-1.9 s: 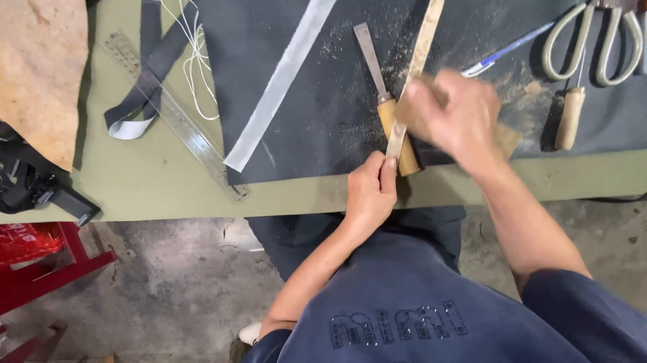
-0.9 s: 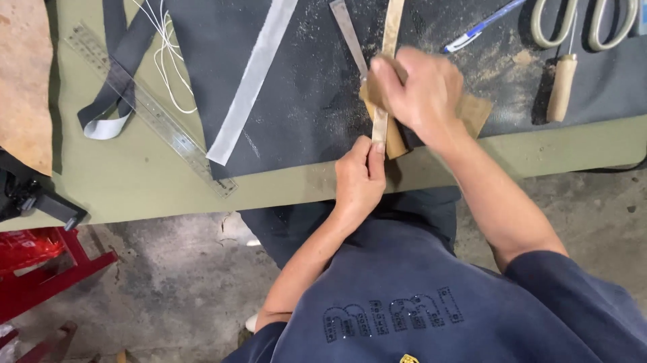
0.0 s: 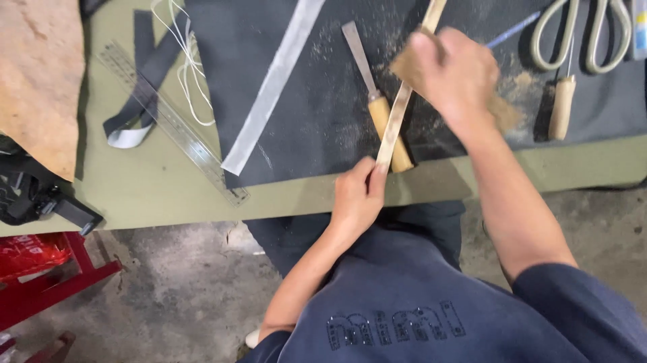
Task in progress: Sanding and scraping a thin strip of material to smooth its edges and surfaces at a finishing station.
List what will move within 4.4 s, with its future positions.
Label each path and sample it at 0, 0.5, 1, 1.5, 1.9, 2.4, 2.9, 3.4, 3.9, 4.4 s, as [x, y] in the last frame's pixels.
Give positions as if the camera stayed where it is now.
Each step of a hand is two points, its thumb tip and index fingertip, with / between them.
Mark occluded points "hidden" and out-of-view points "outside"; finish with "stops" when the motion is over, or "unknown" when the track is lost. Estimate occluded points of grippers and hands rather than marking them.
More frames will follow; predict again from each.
thin tan leather strip: [406, 89] [415, 68] [405, 71] [403, 61] [408, 58] [399, 71] [389, 75] [399, 89] [407, 61] [400, 80]
brown sandpaper sheet: [455, 89] [465, 126] [421, 135] [427, 124] [423, 129] [422, 120] [414, 98] [433, 71] [455, 95] [467, 117]
left hand: [382, 164]/[372, 183] [392, 144]/[381, 151] [377, 144]/[378, 149] [382, 138]/[386, 152] [381, 148]/[387, 161] [382, 149]/[378, 162] [379, 151]/[379, 160] [382, 154]/[382, 162] [381, 154]/[380, 163] [378, 156]/[377, 166]
right hand: [419, 27]/[431, 62] [472, 74]/[458, 104] [392, 113]/[416, 128] [405, 94]/[424, 119] [375, 107]/[408, 121] [371, 89]/[408, 108] [364, 65]/[401, 86] [376, 42]/[406, 68] [398, 78]/[434, 101] [405, 85]/[440, 108]

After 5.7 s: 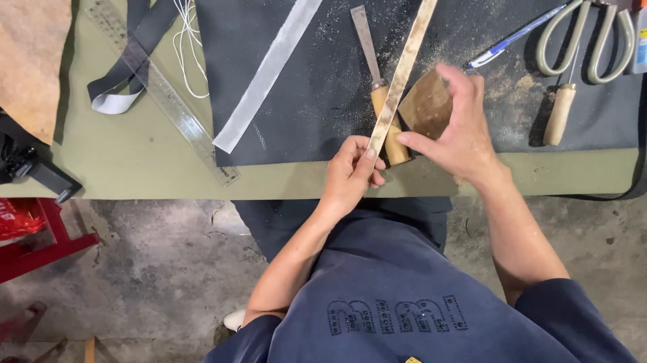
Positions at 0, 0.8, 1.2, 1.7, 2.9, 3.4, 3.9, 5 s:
thin tan leather strip: [401, 77] [440, 62] [442, 62] [415, 72] [406, 88] [401, 86] [407, 91] [420, 69]
brown sandpaper sheet: [435, 113] [444, 128] [470, 100] [459, 125] [430, 72] [409, 102] [415, 115] [431, 125]
left hand: [374, 151]/[377, 151] [377, 137]/[381, 151] [360, 141]/[378, 139] [375, 151]/[381, 152] [376, 152]/[374, 162] [376, 150]/[375, 159] [377, 154]/[374, 164] [378, 153]/[380, 161]
right hand: [397, 135]/[440, 65] [422, 145]/[406, 109] [458, 114]/[460, 70] [443, 115]/[455, 72] [388, 32]/[422, 63] [370, 58]/[401, 87] [368, 70]/[403, 96] [379, 89]/[405, 110]

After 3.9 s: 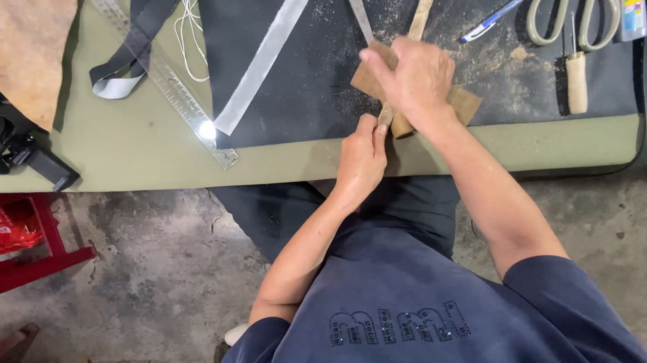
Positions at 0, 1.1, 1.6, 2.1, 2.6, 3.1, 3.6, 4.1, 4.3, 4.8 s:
thin tan leather strip: [405, 63] [416, 45] [417, 53] [417, 22] [415, 34] [427, 14] [414, 23] [405, 38] [412, 33] [420, 37]
brown sandpaper sheet: [414, 89] [431, 96] [445, 45] [436, 76] [421, 89] [427, 60] [438, 70] [427, 96] [442, 88] [453, 94]
left hand: [379, 129]/[377, 140] [380, 130]/[382, 140] [381, 131]/[382, 141] [378, 126]/[382, 140] [377, 130]/[381, 142] [379, 132]/[382, 144] [386, 112]/[387, 120] [382, 120]/[386, 126] stops
right hand: [366, 47]/[401, 70] [378, 63]/[405, 84] [396, 18]/[424, 45] [386, 39]/[412, 62] [368, 53]/[396, 73] [384, 25]/[405, 56] [411, 65]/[417, 33] [384, 72]/[413, 69] [394, 65]/[424, 80] [403, 66]/[432, 81]

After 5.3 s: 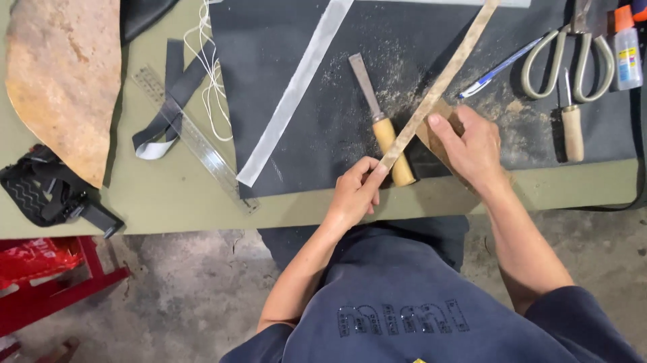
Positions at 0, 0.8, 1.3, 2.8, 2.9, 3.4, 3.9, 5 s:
thin tan leather strip: [427, 105] [440, 114] [435, 119] [406, 112] [401, 114] [405, 118] [402, 116] [397, 124]
brown sandpaper sheet: [450, 143] [464, 144] [459, 147] [435, 160] [424, 174] [414, 136] [408, 129] [385, 110]
left hand: [380, 167]/[385, 176] [392, 171]/[392, 194] [390, 186]/[399, 183] [389, 162]/[399, 175] [387, 161]/[396, 173] [383, 167]/[392, 176] [383, 181]/[391, 175] [381, 178]/[382, 180]
right hand: [433, 116]/[452, 133] [457, 100]/[452, 112] [451, 107]/[442, 113] [420, 139]/[418, 112] [398, 160]/[401, 129] [393, 115]/[393, 95] [396, 127]/[434, 91] [360, 107]/[389, 66]

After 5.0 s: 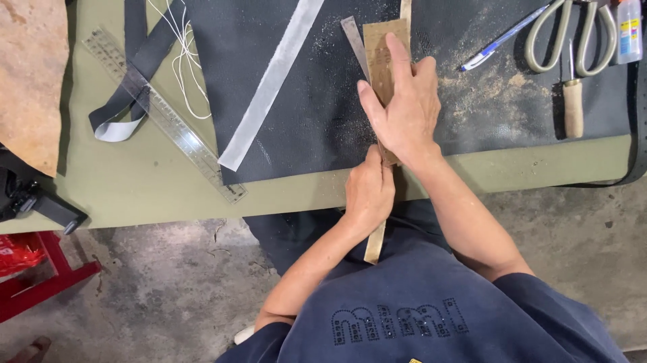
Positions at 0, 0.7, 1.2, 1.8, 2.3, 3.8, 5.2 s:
brown sandpaper sheet: [388, 89] [403, 45] [396, 33] [400, 34] [399, 40] [390, 86] [424, 54]
right hand: [361, 85]/[394, 38] [378, 49]/[408, 7] [374, 31]/outside [376, 35]/outside [365, 42]/outside [367, 72]/[392, 58] [423, 53]/[421, 48]

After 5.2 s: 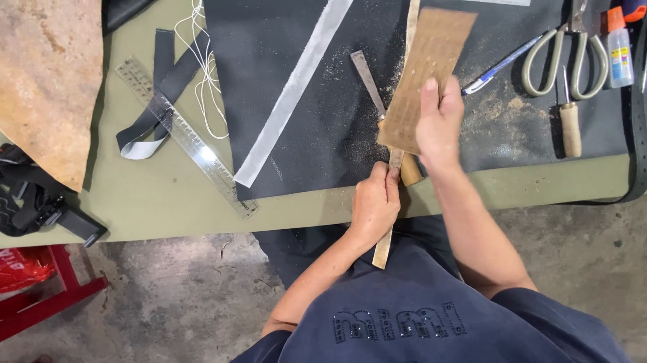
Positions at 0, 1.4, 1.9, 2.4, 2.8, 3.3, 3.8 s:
brown sandpaper sheet: [426, 81] [399, 55] [411, 45] [387, 61] [402, 71] [404, 55] [425, 54]
right hand: [425, 80]/[422, 76] [385, 72]/[410, 68] [399, 61]/[421, 61] [376, 68]/[402, 65] [394, 76]/[415, 77] [401, 67]/[421, 72] [410, 71]/[432, 63]

